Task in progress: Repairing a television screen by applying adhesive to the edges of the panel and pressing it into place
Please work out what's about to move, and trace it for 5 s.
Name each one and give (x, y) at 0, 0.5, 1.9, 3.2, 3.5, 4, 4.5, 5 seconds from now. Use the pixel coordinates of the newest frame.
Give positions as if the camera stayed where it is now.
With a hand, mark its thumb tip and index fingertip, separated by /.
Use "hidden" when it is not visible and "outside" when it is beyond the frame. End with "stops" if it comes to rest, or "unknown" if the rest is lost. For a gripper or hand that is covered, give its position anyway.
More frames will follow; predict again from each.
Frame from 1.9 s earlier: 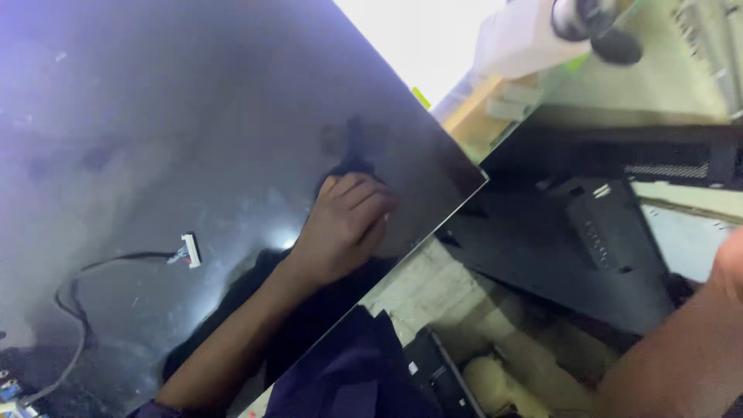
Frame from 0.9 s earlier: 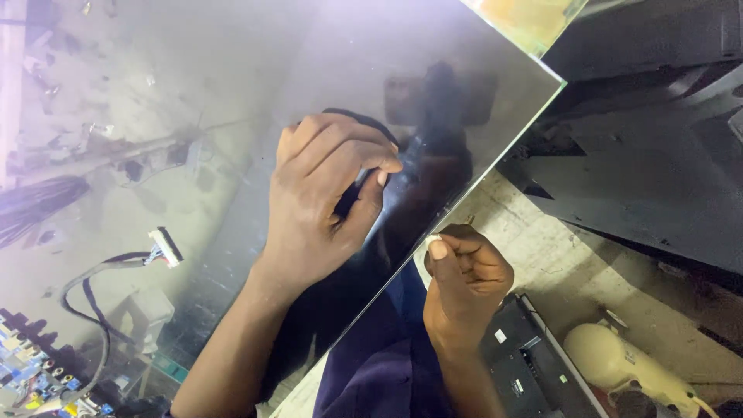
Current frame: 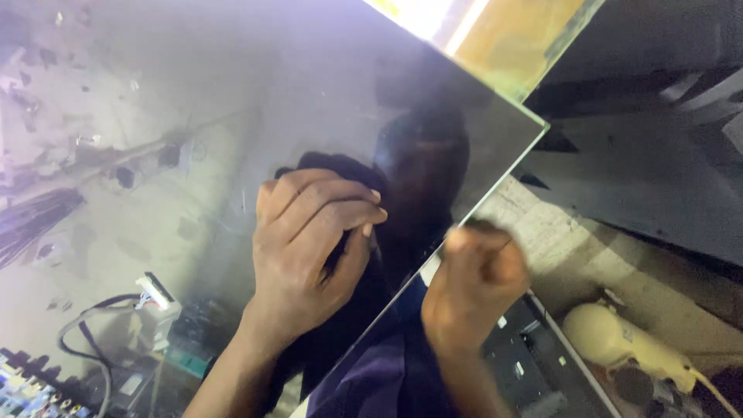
small white cotton wad: (450, 232) (426, 261) (457, 266) (429, 258) (423, 265) (453, 243) (448, 249) (439, 255)
right hand: (469, 245)/(447, 268) (437, 259)/(443, 277) (464, 272)/(464, 265) (437, 256)/(436, 272) (430, 264)/(432, 277) (454, 253)/(458, 246) (448, 263)/(458, 255) (438, 267)/(450, 264)

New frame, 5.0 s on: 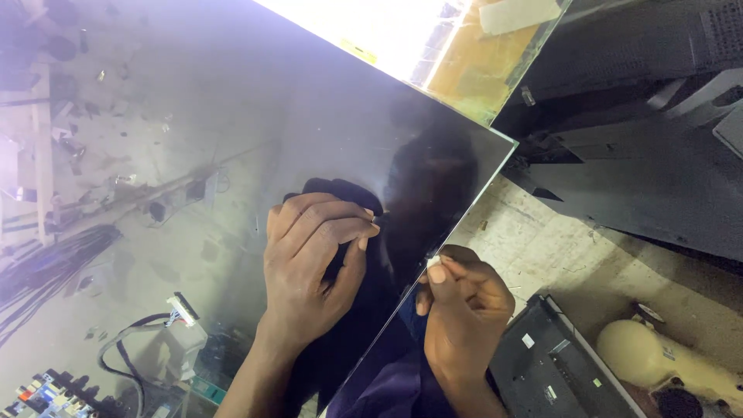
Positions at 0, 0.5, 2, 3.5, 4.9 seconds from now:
small white cotton wad: (433, 261) (421, 273) (430, 257) (431, 262) (447, 235)
right hand: (433, 273)/(443, 269) (427, 272)/(431, 282) (434, 261)/(438, 284) (431, 268)/(436, 261) (449, 248)/(444, 267)

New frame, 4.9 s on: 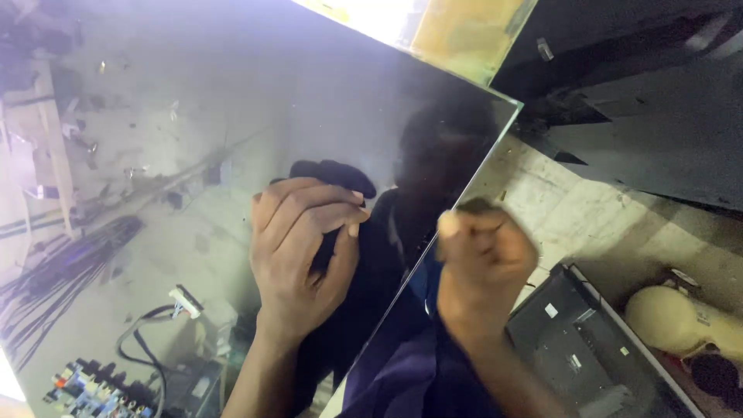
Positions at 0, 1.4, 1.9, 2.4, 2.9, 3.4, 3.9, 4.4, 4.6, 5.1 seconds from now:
small white cotton wad: (446, 216) (445, 217) (430, 245) (418, 267) (432, 239) (446, 216) (418, 264) (419, 262) (442, 225) (437, 227)
right hand: (447, 230)/(444, 250) (447, 231)/(451, 260) (431, 251)/(439, 273) (439, 258)/(440, 286) (446, 236)/(449, 275) (457, 233)/(443, 260) (429, 257)/(436, 275) (441, 252)/(437, 281) (442, 238)/(453, 270) (445, 237)/(451, 259)

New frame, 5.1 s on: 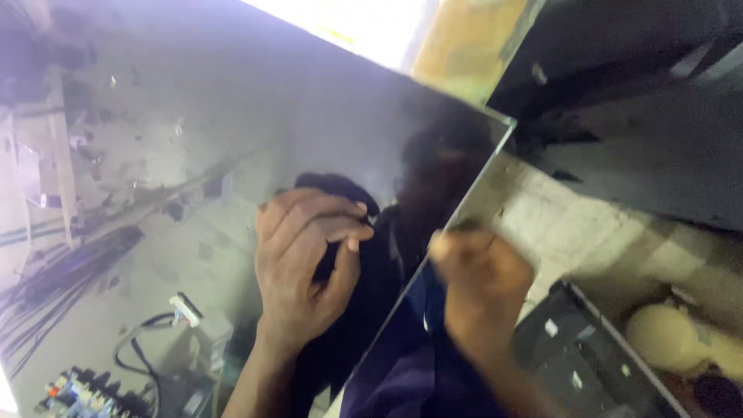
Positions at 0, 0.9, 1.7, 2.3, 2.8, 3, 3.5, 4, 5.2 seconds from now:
small white cotton wad: (437, 237) (442, 219) (440, 230) (450, 222) (404, 289) (405, 286) (423, 248) (414, 275) (415, 274)
left hand: (354, 227)/(367, 237) (367, 223)/(376, 230) (358, 226)/(369, 229) (351, 232)/(365, 232) (354, 235)/(365, 235) (383, 231)/(393, 222) (490, 144)/(526, 106) (493, 137)/(525, 110) (482, 144)/(522, 111)
right hand: (444, 247)/(450, 268) (448, 233)/(452, 250) (439, 246)/(442, 255) (444, 242)/(450, 248) (406, 290)/(415, 298) (404, 291)/(414, 300) (424, 261)/(430, 268) (419, 269)/(424, 279) (432, 268)/(445, 305)

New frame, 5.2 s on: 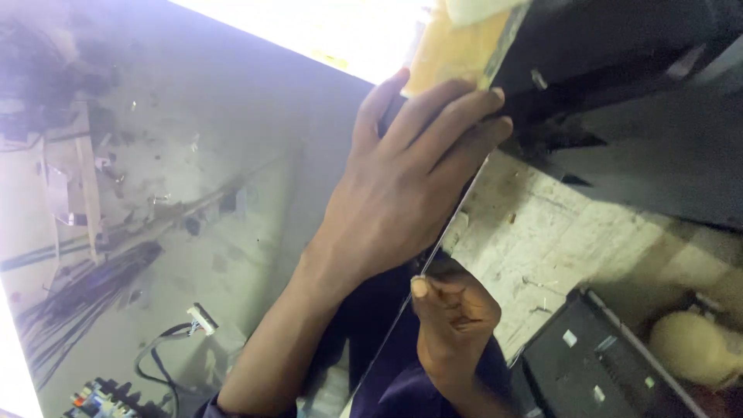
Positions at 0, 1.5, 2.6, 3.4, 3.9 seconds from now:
small white cotton wad: (417, 279) (444, 260) (431, 257) (429, 257) (434, 253)
right hand: (433, 272)/(447, 309) (449, 269)/(459, 254) (434, 248)/(439, 259) (433, 254)/(440, 263) (437, 272)/(435, 260)

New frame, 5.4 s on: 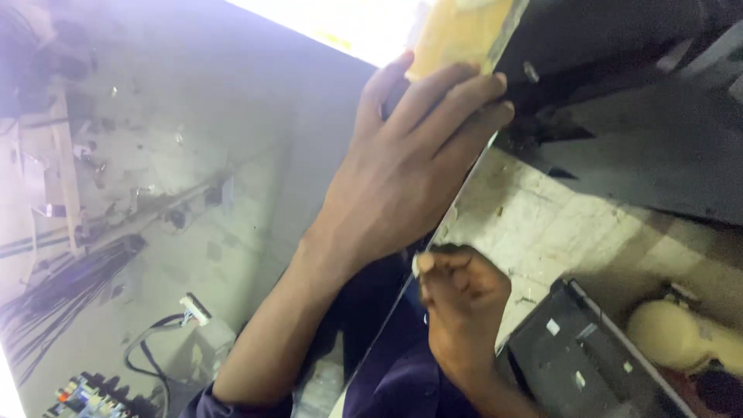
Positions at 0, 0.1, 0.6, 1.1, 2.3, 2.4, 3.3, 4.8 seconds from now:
small white cotton wad: (417, 265) (430, 240) (417, 265) (415, 268) (518, 244) (587, 221) hidden hidden
left hand: (472, 130)/(506, 109) (473, 131)/(507, 110) (474, 136)/(507, 113) (475, 134)/(508, 105) (470, 151)/(508, 116) (463, 160)/(499, 118) (430, 177)/(468, 162) (451, 180)/(484, 148)
right hand: (428, 260)/(428, 252) (431, 245)/(435, 246) (428, 256)/(430, 262) (431, 271)/(428, 257) (533, 259)/(539, 245) (612, 225)/(622, 218) unknown

